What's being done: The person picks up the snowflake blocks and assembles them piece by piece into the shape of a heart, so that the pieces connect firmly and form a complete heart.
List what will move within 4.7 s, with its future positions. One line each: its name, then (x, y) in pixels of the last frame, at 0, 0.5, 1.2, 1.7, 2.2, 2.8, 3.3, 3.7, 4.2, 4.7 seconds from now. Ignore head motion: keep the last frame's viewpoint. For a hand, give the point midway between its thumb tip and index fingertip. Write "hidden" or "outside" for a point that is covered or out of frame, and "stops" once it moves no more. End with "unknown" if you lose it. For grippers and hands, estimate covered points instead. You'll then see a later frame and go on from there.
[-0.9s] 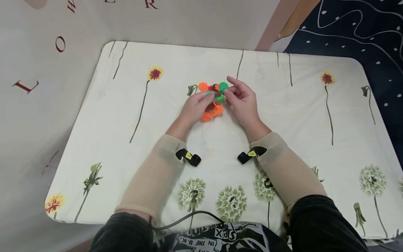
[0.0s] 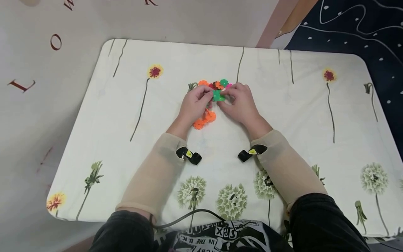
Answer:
light green snowflake block: (222, 97) (219, 90) (219, 92) (219, 94) (218, 98) (217, 92) stops
pink snowflake block: (229, 87) (229, 87) (229, 87) (229, 87) (229, 87) (229, 87) (229, 92) (228, 95) (230, 95) (226, 85)
left hand: (208, 92) (201, 90) (201, 92) (203, 92) (204, 93) (202, 89) (200, 89) (200, 90) stops
right hand: (214, 97) (218, 89) (214, 92) (214, 96) (213, 98) (219, 89) (219, 93) (217, 90) (223, 92) (222, 83)

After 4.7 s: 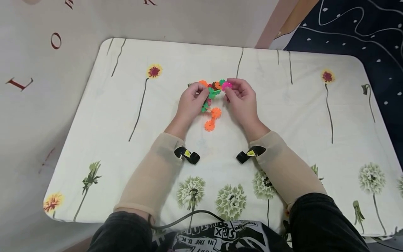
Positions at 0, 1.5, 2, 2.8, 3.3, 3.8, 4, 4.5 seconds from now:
chain of snowflake blocks: (208, 109) (207, 109) (206, 109) (201, 108) (201, 109) (201, 111) stops
pink snowflake block: (227, 86) (224, 91) (223, 92) (213, 86) (213, 88) stops
green snowflake block: (223, 83) (223, 83) (223, 83) (223, 83) (223, 96) (224, 87) (223, 87) (219, 90)
right hand: (222, 83) (219, 87) (217, 87) (212, 92) (213, 94) (219, 85) (218, 85) (215, 90)

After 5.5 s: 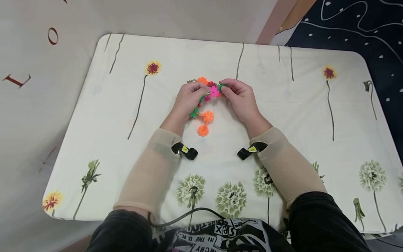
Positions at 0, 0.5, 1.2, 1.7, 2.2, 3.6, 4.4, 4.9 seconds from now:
orange snowflake block: (219, 94) (219, 94) hidden hidden (217, 93) (224, 84) (223, 88) (222, 81)
right hand: (216, 84) (215, 86) (212, 90) (216, 84) (212, 94) (222, 81) (220, 83) (222, 80)

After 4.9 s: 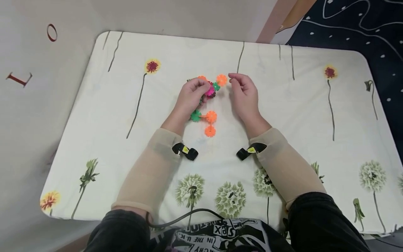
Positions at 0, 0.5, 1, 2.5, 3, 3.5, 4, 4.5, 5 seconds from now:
chain of snowflake blocks: (198, 114) (195, 113) (195, 113) (197, 119) (197, 119) (197, 119) (198, 118) (200, 108) (207, 84)
light green snowflake block: hidden hidden hidden hidden hidden hidden hidden (206, 94) (217, 76)
pink snowflake block: (210, 90) (203, 88) (203, 90) (209, 99) hidden hidden hidden (211, 90) (225, 74)
green snowflake block: (217, 86) (206, 81) (208, 83) hidden hidden hidden hidden (217, 85) (231, 73)
orange snowflake block: (222, 80) (211, 75) (212, 77) (219, 85) (220, 85) (220, 84) (219, 84) (224, 80) (238, 72)
brown snowflake block: (213, 94) (213, 94) (216, 97) (224, 81) (224, 82) (225, 79) (226, 78) (230, 77) (245, 73)
left hand: (204, 86) (195, 86) (200, 83) (210, 90) (210, 90) (210, 89) (209, 87) (202, 79) (201, 81)
right hand: (222, 79) (209, 95) (211, 97) (221, 76) (222, 76) (220, 75) (220, 75) (224, 75) (236, 71)

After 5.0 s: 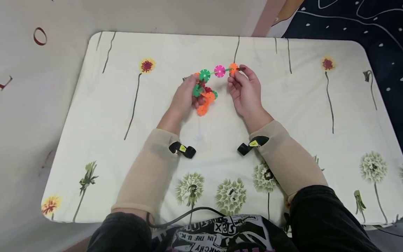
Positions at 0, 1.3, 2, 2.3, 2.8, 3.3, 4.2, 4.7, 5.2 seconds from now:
chain of snowflake blocks: (203, 81) (210, 55) (205, 52) (211, 54) (208, 53) (212, 55) (207, 56) (200, 56) (197, 57)
light green snowflake block: (212, 73) (225, 55) (220, 50) (226, 54) (223, 50) (225, 51) (219, 49) (211, 46) (206, 44)
pink snowflake block: (220, 71) (232, 60) (228, 54) (233, 58) (230, 53) (232, 54) (227, 50) (219, 45) (214, 42)
green snowflake block: (227, 69) (238, 64) (234, 58) (239, 63) (237, 56) (239, 57) (235, 51) (225, 44) (221, 39)
orange snowflake block: (234, 69) (244, 68) (240, 62) (245, 68) (242, 60) (246, 61) (240, 53) (232, 45) (228, 38)
brown snowflake block: (241, 69) (250, 74) (247, 67) (251, 73) (248, 64) (252, 65) (248, 55) (239, 44) (236, 37)
right hand: (231, 67) (240, 68) (206, 90) (206, 93) (208, 91) stops

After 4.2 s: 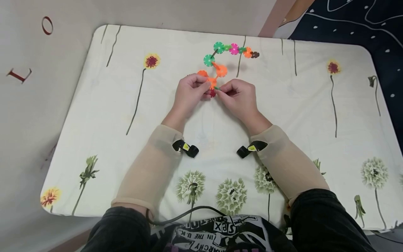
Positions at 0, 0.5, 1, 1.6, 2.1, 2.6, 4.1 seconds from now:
chain of snowflake blocks: (213, 55) (207, 54) (204, 55) (196, 49) (193, 48) (193, 49) (181, 44)
light green snowflake block: (227, 48) (218, 45) (214, 42) (206, 34) (203, 33) (202, 32) (188, 27)
pink snowflake block: (234, 49) (226, 44) (221, 40) (214, 31) (210, 29) (210, 28) (195, 21)
green snowflake block: (242, 50) (233, 43) (229, 38) (222, 27) (218, 24) (218, 24) (204, 15)
orange snowflake block: (247, 52) (240, 44) (236, 37) (231, 24) (226, 22) (226, 21) (212, 10)
brown snowflake block: (255, 55) (247, 44) (244, 36) (240, 22) (236, 18) (236, 18) (222, 6)
green snowflake block: (217, 88) (217, 87) (218, 87) (215, 82) (214, 81) (214, 81) (205, 75)
red snowflake block: (212, 93) (212, 93) (212, 93) (211, 98) (215, 96) (223, 85) (214, 77)
left hand: (205, 82) (206, 83) (206, 83) (201, 78) (200, 76) (200, 76) (192, 70)
right hand: (214, 91) (213, 89) (214, 88) (207, 99) (209, 94) (216, 83) (203, 103)

